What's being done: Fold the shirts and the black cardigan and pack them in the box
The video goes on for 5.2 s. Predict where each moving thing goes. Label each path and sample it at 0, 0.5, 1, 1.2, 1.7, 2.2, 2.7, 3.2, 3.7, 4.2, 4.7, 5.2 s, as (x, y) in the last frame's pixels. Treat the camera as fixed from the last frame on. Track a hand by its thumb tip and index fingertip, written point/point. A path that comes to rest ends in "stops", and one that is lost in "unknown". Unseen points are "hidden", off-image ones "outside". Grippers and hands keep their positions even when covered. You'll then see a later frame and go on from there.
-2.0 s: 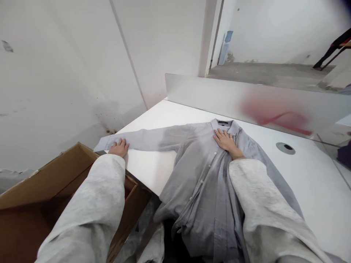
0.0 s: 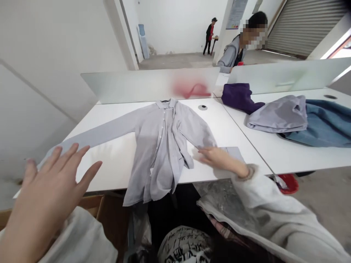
light gray button-up shirt: (163, 146) (166, 144) (168, 145) (170, 145) (169, 142) (170, 142) (170, 141) (171, 142) (171, 143) (172, 143) stops
left hand: (96, 168)/(90, 140) (138, 187)/(135, 173) unknown
right hand: (198, 158)/(195, 153) (197, 157)/(193, 157) (231, 163)/(235, 153) (239, 165)/(237, 160) (176, 180)/(173, 166) (173, 180)/(171, 166) (174, 180)/(171, 166) (180, 177)/(173, 171) (186, 176)/(179, 162) (201, 172)/(195, 167) (238, 156)/(243, 152) (275, 152)/(283, 152)

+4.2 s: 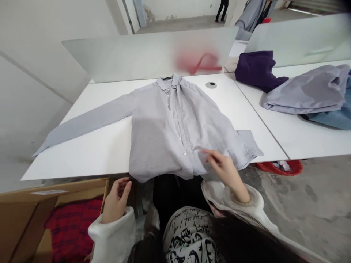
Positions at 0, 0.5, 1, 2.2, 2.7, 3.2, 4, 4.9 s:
left hand: (133, 182)/(130, 179) (187, 133)/(189, 126) (189, 114)/(188, 107) (187, 112)/(187, 107) (175, 121)/(173, 124) (177, 122)/(176, 125) (183, 123)/(180, 123) (184, 119)/(180, 111)
right hand: (208, 157)/(201, 152) (248, 140)/(254, 136) (295, 136)/(305, 137) (245, 104)/(243, 96) (168, 91)/(171, 94) (168, 90)/(169, 90) (177, 88)/(174, 86) (173, 69)/(175, 72)

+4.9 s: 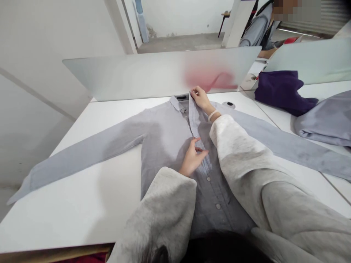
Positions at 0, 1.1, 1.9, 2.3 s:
left hand: (206, 151)/(199, 139) (205, 147)/(207, 146) (201, 148)/(200, 147) (216, 167)/(209, 174)
right hand: (189, 89)/(190, 92) (183, 105)/(182, 107) (187, 122)/(184, 114) (185, 124)/(183, 115)

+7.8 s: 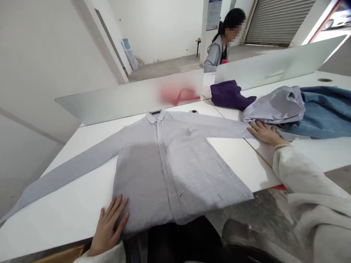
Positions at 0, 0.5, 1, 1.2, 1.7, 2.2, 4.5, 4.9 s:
light gray button-up shirt: (165, 161) (164, 158) (165, 158) (165, 158) (165, 156) (167, 155) (161, 160) (153, 159)
left hand: (123, 214)/(126, 197) (124, 208)/(127, 191) (132, 205)/(130, 187) (133, 205)/(131, 187) (143, 189)/(142, 172) (139, 200)/(136, 183) unknown
right hand: (249, 128)/(249, 122) (204, 135)/(201, 128) (191, 157)/(186, 148) (162, 140)/(159, 131) (151, 127)/(153, 121) (152, 125)/(156, 119) (168, 202)/(161, 186) (166, 201)/(161, 184)

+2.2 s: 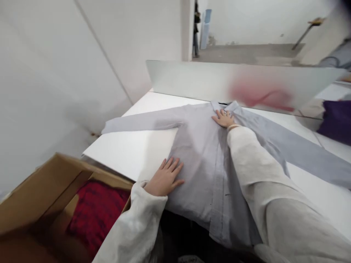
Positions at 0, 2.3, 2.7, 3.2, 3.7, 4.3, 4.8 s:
right hand: (213, 115)/(218, 110) (208, 201)/(207, 183) (208, 199)/(208, 180) (216, 196)/(230, 177) (226, 191)/(237, 175) (257, 216)/(275, 202) (241, 217)/(256, 203)

